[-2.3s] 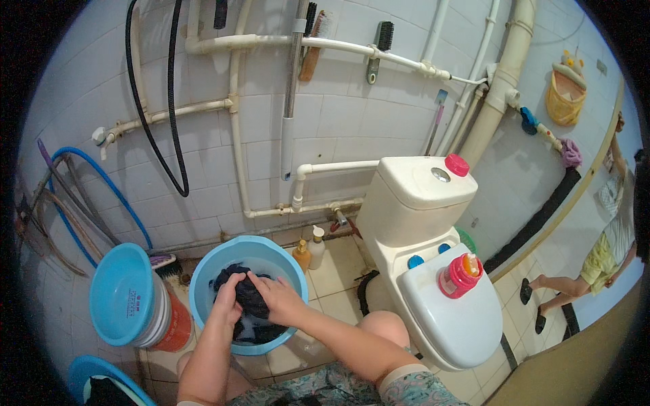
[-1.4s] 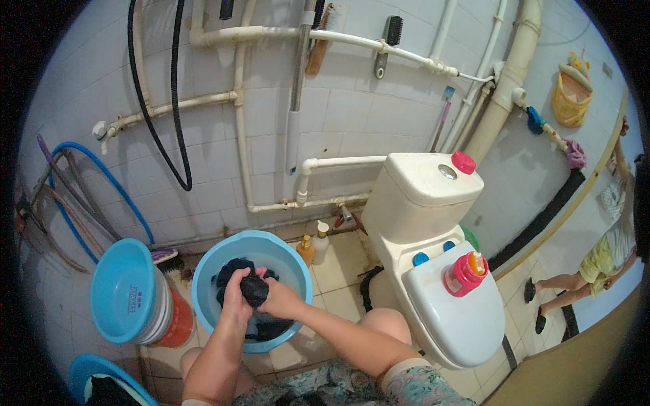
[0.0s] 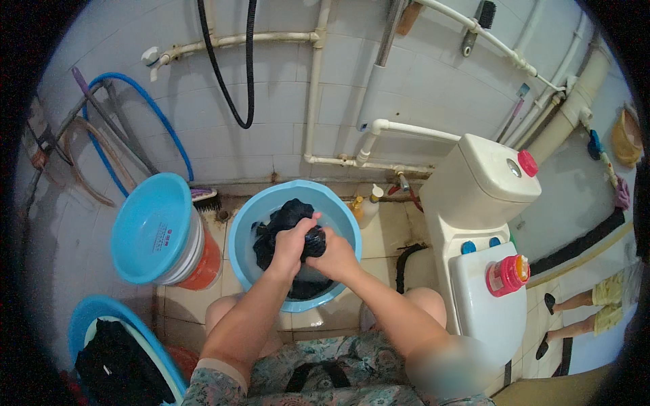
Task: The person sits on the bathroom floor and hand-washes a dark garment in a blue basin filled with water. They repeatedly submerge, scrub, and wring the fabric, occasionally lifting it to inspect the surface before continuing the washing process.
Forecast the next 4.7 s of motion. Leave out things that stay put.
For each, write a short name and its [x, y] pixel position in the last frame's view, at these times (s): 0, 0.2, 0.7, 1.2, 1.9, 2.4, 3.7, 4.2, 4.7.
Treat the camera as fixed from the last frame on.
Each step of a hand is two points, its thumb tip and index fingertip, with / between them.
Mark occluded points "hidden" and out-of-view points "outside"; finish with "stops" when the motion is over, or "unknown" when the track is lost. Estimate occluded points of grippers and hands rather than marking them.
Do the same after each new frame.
black shorts with beige pocket lining: [308, 245] [307, 250] [304, 251] [333, 236] [298, 219] [272, 228] [294, 244] [283, 248] [306, 239]
left hand: [312, 221]/[318, 217] [316, 227]/[320, 225] [303, 215]/[311, 216] [345, 258]/[338, 267] [271, 220]/[266, 189] [239, 230]/[247, 199] [266, 239]/[263, 213] [266, 258]/[275, 239] [273, 260]/[283, 234]
right hand: [309, 259]/[319, 233] [306, 267]/[306, 254] [336, 221]/[305, 236] [348, 184]/[326, 190] [327, 245]/[340, 242] [309, 240]/[307, 218] [322, 235]/[305, 207] [305, 264]/[302, 248] [322, 230]/[319, 226]

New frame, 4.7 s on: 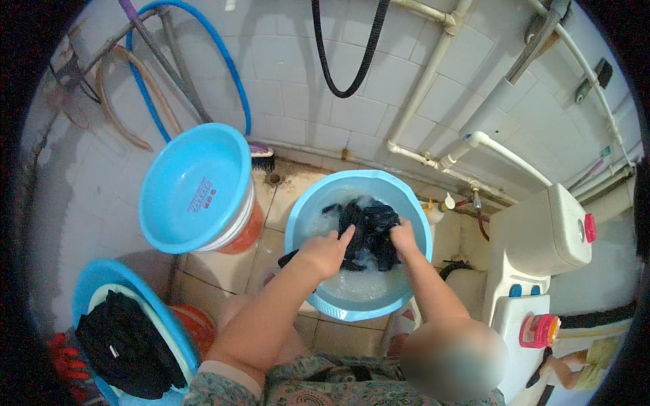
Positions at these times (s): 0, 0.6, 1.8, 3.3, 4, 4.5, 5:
black shorts with beige pocket lining: [366, 235] [345, 251] [369, 245] [357, 264] [356, 267] [361, 255] [351, 261]
left hand: [330, 256]/[346, 229] [333, 267]/[333, 260] [348, 278]/[342, 267] [327, 248]/[323, 231] [341, 244]/[336, 231] [336, 247]/[332, 231] [335, 243]/[330, 231]
right hand: [381, 226]/[379, 221] [347, 270]/[361, 227] [395, 274]/[391, 253] [389, 295]/[384, 272] [358, 254]/[363, 245] [363, 223]/[377, 208] [370, 265]/[372, 256]

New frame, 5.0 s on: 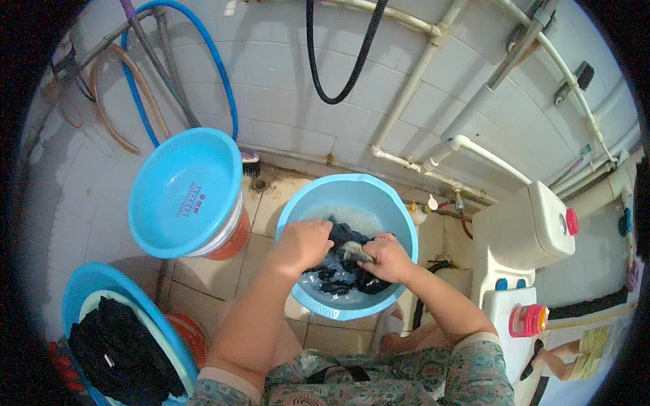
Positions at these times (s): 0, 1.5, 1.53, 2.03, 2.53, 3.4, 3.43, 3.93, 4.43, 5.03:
black shorts with beige pocket lining: [345, 261] [356, 256] [357, 255] [358, 257] [350, 259] [351, 265] [352, 264] [377, 260] [388, 254] [394, 247]
left hand: [331, 243]/[325, 232] [345, 286]/[341, 275] [344, 285]/[340, 275] [348, 273]/[354, 258] [340, 255]/[334, 237] [386, 290]/[386, 269] [386, 295]/[387, 274] [338, 270]/[318, 260] [328, 247]/[324, 252] [382, 167]/[366, 165]
right hand: [363, 266]/[365, 256] [355, 295]/[357, 276] [355, 295]/[356, 277] [359, 299]/[359, 281] [371, 278]/[376, 265] [377, 246]/[370, 254] [371, 251]/[368, 254] [441, 242]/[430, 231] [468, 240]/[459, 223] [444, 223]/[435, 222]

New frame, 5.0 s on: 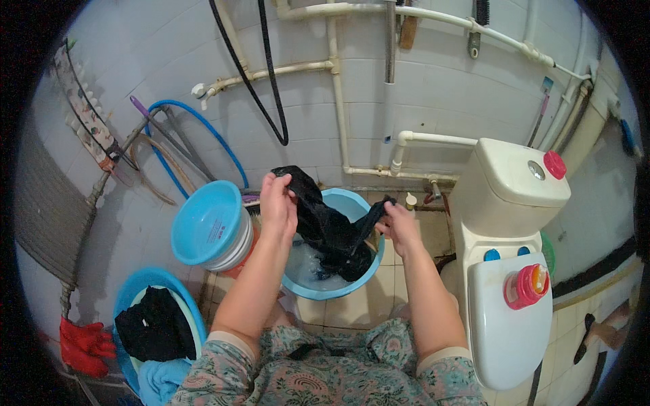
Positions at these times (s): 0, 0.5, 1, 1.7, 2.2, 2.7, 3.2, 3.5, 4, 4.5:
black shorts with beige pocket lining: [330, 228] [319, 224] [337, 240] [342, 239] [341, 241] [340, 240] [338, 246] stops
left hand: [288, 174]/[279, 176] [266, 170]/[261, 174] [311, 232]/[312, 221] [331, 228]/[332, 229] [318, 266]/[316, 249] [305, 247]/[308, 241] [334, 224]/[339, 227] [333, 222]/[337, 225] [346, 229]/[343, 228] [348, 237]/[343, 234]
right hand: [385, 206]/[381, 207] [368, 244]/[364, 233] [374, 214]/[373, 219] [378, 221]/[375, 214] [387, 223]/[391, 218] [373, 226]/[375, 212] [358, 233]/[355, 219] [363, 227]/[364, 222] [360, 226]/[356, 228] [348, 237]/[352, 233]

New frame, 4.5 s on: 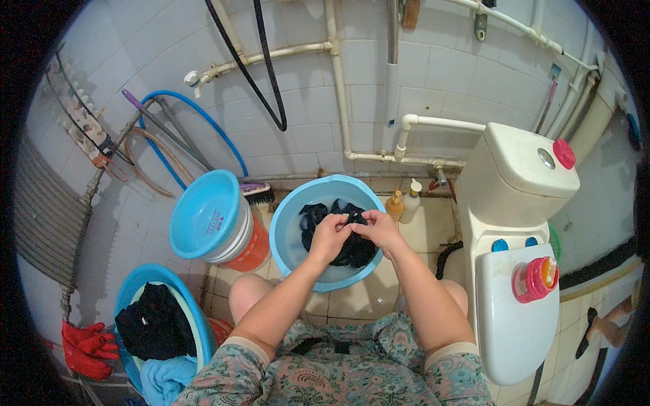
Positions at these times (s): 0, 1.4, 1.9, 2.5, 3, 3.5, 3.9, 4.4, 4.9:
left hand: [352, 225]/[347, 222] [351, 241]/[354, 214] [350, 237]/[345, 228] [353, 235]/[348, 227] [352, 240]/[345, 226] [344, 245]/[341, 242] [344, 223]/[336, 205] [306, 214]/[309, 210] [306, 269]/[308, 263]
right hand: [352, 225]/[356, 221] [355, 233]/[353, 224] [354, 229]/[352, 220] [360, 229]/[359, 224] [355, 218]/[361, 238] [343, 252]/[349, 243] [348, 284]/[345, 258] [391, 233]/[384, 214] [410, 221]/[402, 213]

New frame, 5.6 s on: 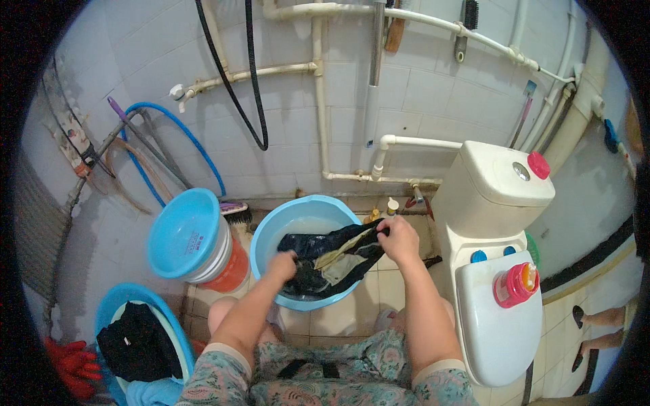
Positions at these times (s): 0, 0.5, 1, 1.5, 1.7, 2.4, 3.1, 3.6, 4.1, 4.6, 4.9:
black shorts with beige pocket lining: [331, 260] [314, 248] [314, 252] [310, 251] [331, 241] [356, 238] [329, 241] [331, 245] [339, 245] [327, 238] [323, 244]
left hand: [291, 261]/[294, 254] [238, 220]/[244, 209] [260, 215]/[271, 213] [281, 214]/[287, 207] [291, 238]/[289, 214] [295, 243]/[301, 239] [270, 224]/[268, 206] [266, 236]/[275, 224] [275, 247]/[278, 226] [258, 217]/[259, 212] [258, 214]/[255, 213]
right hand: [384, 233]/[383, 228] [397, 227]/[399, 213] [384, 251]/[377, 226] [346, 235]/[350, 229] [395, 205]/[395, 194] [434, 211]/[432, 197] [401, 228]/[406, 218] [422, 211]/[419, 207] [409, 223]/[413, 215] [397, 234]/[405, 216] [392, 220]/[400, 214]

